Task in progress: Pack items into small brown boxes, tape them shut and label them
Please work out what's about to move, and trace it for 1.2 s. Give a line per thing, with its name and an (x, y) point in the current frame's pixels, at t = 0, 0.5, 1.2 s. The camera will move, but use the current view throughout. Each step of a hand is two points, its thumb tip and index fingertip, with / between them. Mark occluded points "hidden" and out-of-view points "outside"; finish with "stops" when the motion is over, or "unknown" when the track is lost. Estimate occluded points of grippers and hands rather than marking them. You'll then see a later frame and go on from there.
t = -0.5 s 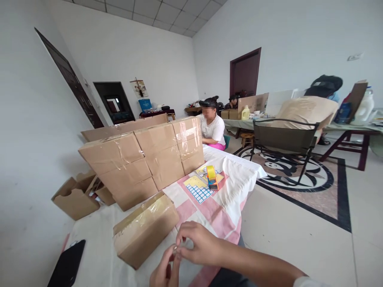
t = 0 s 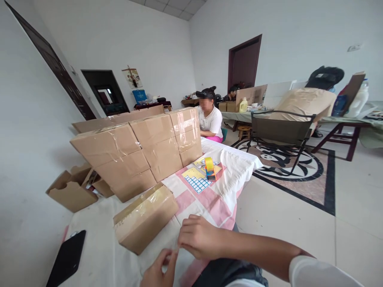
strip of clear tape: (177, 249) (165, 224) (135, 203)
left hand: (172, 254)/(174, 261) (146, 245)/(146, 249) (147, 223)/(140, 208)
right hand: (180, 244)/(182, 247) (189, 206)/(182, 201) (149, 198)/(139, 192)

